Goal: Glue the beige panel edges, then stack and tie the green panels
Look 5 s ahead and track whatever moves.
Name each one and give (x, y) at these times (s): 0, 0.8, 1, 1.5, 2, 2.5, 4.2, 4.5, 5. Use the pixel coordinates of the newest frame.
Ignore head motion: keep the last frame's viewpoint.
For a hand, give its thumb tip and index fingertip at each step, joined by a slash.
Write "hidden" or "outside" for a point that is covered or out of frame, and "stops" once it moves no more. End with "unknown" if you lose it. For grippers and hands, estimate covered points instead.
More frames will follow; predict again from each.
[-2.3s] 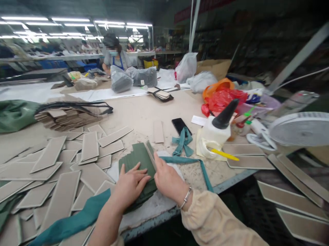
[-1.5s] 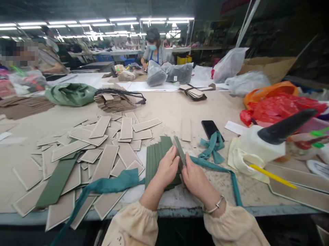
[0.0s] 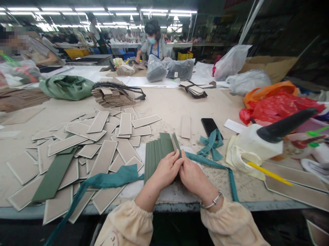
left hand: (182, 159)/(182, 151) (185, 170)/(189, 172) (177, 160)/(177, 156) (174, 162)/(177, 162) (166, 158)/(165, 163) (157, 148)/(159, 154) (162, 153)/(158, 160) (166, 155)/(163, 163) (174, 159)/(173, 165)
right hand: (181, 163)/(179, 150) (181, 168)/(180, 151) (180, 170)/(179, 150) (179, 175)/(178, 149) (170, 178)/(174, 153) (205, 128)/(213, 125) (205, 131)/(210, 127) (185, 149)/(182, 150) (180, 158)/(186, 163)

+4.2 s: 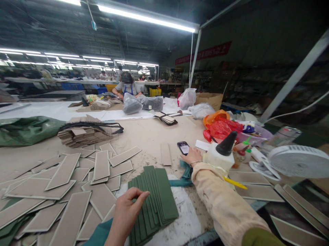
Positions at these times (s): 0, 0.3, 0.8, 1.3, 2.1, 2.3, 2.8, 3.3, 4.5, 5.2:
long teal fabric strip: (178, 182) (178, 182) (178, 182) (178, 182) (186, 180) (186, 181) (187, 180) (190, 179) stops
left hand: (148, 191)/(143, 201) (151, 192)/(149, 203) (160, 194)/(160, 202) (167, 202)/(164, 213) (175, 204)/(180, 206) (177, 205)/(186, 203) (187, 206)/(188, 209) (189, 203)/(192, 193) (191, 209)/(192, 209) (198, 215)/(197, 224)
right hand: (182, 156)/(186, 151) (169, 179)/(167, 181) (166, 191)/(172, 195) (184, 173)/(186, 164) (190, 176)/(191, 182) (190, 177)/(189, 182) (189, 177)/(186, 178) (185, 204)/(185, 190) (197, 234)/(175, 182) (199, 222)/(174, 184)

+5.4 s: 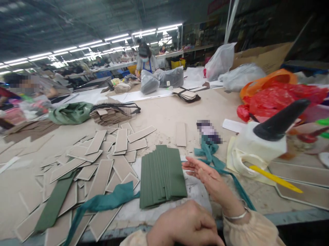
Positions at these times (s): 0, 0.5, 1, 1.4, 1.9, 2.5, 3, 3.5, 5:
fanned stack of green panels: (162, 175) (158, 177) (160, 177) (162, 179) (161, 177) (158, 185) stops
bunch of green-backed beige panels: (54, 204) (54, 204) (54, 204) (54, 204) (54, 204) (52, 203) (24, 233) (87, 186) (109, 175)
left hand: outside (155, 160)/(162, 160) (161, 143)/(163, 148) (161, 147)/(162, 150) (109, 165)/(107, 159) (66, 198)/(56, 195) (30, 229)/(36, 221) (73, 180)/(94, 168) (111, 165)/(112, 165)
right hand: (196, 169)/(186, 159) (170, 185)/(170, 166) (167, 201)/(166, 172) (170, 202)/(165, 175) (171, 194)/(169, 171) (171, 194)/(168, 170) (166, 201)/(163, 187) (139, 158)/(139, 148) (117, 145)/(125, 136)

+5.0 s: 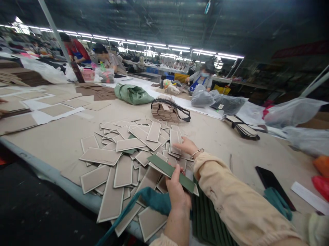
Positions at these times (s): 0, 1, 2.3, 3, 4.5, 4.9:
bunch of green-backed beige panels: (172, 174) (166, 172) (179, 167) (190, 181) (174, 176) (174, 175)
small bunch of beige panels: hidden hidden hidden hidden (190, 123) (181, 150)
left hand: (178, 165)/(172, 163) (174, 165)/(171, 160) (168, 162)/(180, 157) (164, 165)/(178, 158) (161, 164)/(166, 161) (163, 164)/(167, 161)
right hand: (174, 144)/(179, 139) (183, 151)/(178, 149) (180, 178)/(172, 161) (191, 171)/(184, 162) (189, 130)/(191, 128) (186, 160)/(185, 154)

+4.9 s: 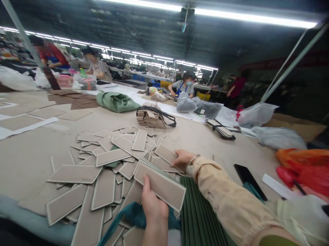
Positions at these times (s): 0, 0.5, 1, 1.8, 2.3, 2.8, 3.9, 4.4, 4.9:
bunch of green-backed beige panels: (160, 185) (163, 184) (169, 183) (162, 181) (161, 180) (167, 182) (188, 152) (212, 140) (230, 158)
small bunch of beige panels: (168, 157) (181, 143) (191, 138) (166, 154) (179, 139) (184, 146) hidden hidden hidden
left hand: (149, 175)/(153, 170) (151, 175)/(154, 169) (156, 172)/(158, 168) (152, 173)/(154, 167) (148, 174)/(151, 167) (155, 172)/(159, 166) (169, 169)/(167, 165) (181, 175)/(177, 172) (195, 185)/(188, 178)
right hand: (173, 167)/(172, 161) (185, 152)/(185, 145) (188, 143)/(187, 140) (163, 159)/(167, 156) (176, 144)/(180, 138) (185, 152)/(187, 149) (189, 154)/(190, 150) (203, 143)/(207, 138) (222, 157)/(228, 148)

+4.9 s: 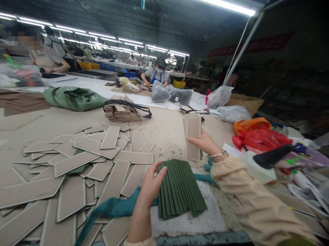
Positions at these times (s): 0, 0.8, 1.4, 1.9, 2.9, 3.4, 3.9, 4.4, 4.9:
fanned stack of green panels: (179, 188) (175, 190) (169, 197) stops
bunch of green-backed beige panels: (193, 137) (193, 183) (192, 174) hidden hidden hidden hidden hidden hidden
bunch of white-edged beige panels: (135, 158) (135, 158) (135, 158) (136, 157) (82, 188) (79, 189) (76, 188) (83, 185) (73, 190)
left hand: (165, 167)/(161, 163) (169, 174)/(163, 168) (129, 175)/(120, 167) (120, 179)/(117, 171) (68, 188)/(66, 182) (60, 194)/(62, 186) (58, 192)/(62, 181) (61, 189)/(63, 179) (59, 187)/(60, 182)
right hand: (188, 137)/(193, 129) (187, 176)/(197, 164) (155, 161)/(156, 148) (142, 159)/(141, 153) (107, 144)/(114, 138) (97, 140)/(101, 141) (91, 174)/(93, 161) (108, 171)/(96, 155) (79, 181)/(90, 179)

